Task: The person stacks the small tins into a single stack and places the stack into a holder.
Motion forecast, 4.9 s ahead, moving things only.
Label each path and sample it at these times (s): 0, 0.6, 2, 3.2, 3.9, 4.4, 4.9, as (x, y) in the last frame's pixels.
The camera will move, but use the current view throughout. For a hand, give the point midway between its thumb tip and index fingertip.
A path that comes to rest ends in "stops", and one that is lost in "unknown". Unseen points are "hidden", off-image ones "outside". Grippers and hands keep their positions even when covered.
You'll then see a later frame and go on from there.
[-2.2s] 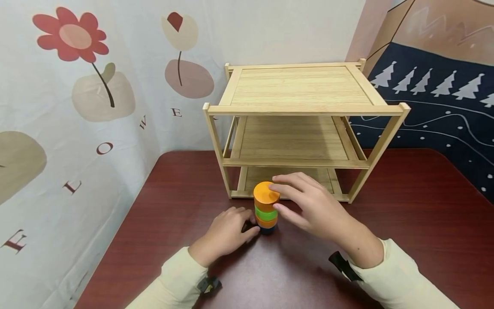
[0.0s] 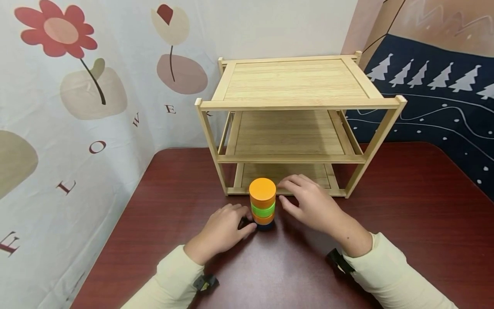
right hand: (272, 194) (268, 201) (264, 208) (260, 217) stops

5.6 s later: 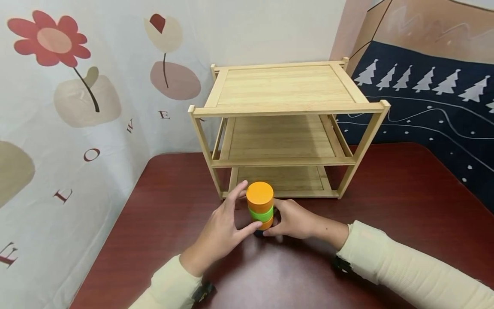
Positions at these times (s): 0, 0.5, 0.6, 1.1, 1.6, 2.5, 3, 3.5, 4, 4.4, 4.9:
orange round tin: (260, 197) (262, 199) (263, 198) (263, 194) (265, 188) (267, 172) (269, 167) (271, 156) (271, 141) (274, 130) (277, 117)
green round tin: (261, 215) (264, 217) (265, 217) (265, 213) (268, 207) (271, 193) (274, 189) (276, 181) (277, 167) (278, 157) (282, 146)
orange round tin: (264, 224) (269, 227) (270, 227) (269, 225) (272, 220) (276, 207) (279, 204) (281, 197) (282, 184) (285, 177) (286, 168)
dark blue round tin: (262, 233) (266, 236) (266, 236) (267, 233) (271, 229) (276, 217) (279, 215) (282, 209) (283, 197) (285, 191) (287, 183)
left hand: (247, 205) (254, 209) (255, 209) (254, 207) (256, 201) (258, 185) (260, 180) (262, 171) (263, 155) (267, 144) (270, 130)
right hand: (255, 225) (258, 228) (258, 228) (260, 226) (264, 221) (268, 210) (270, 206) (273, 199) (273, 187) (275, 180) (276, 171)

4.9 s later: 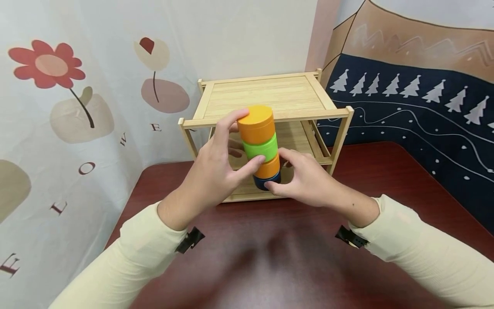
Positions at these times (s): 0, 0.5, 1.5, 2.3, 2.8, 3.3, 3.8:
orange round tin: (256, 124) (255, 104) (265, 58) (260, 39) (255, 36) stops
green round tin: (261, 149) (260, 131) (267, 91) (262, 70) (257, 65) (256, 64) (254, 62)
orange round tin: (266, 168) (265, 153) (270, 117) (264, 95) (259, 90) (258, 88) (257, 86)
dark blue round tin: (267, 181) (266, 169) (270, 137) (263, 114) (259, 108) stops
left hand: (248, 136) (249, 116) (259, 74) (253, 53) (249, 48) stops
right hand: (259, 172) (259, 158) (261, 124) (255, 103) (250, 97) stops

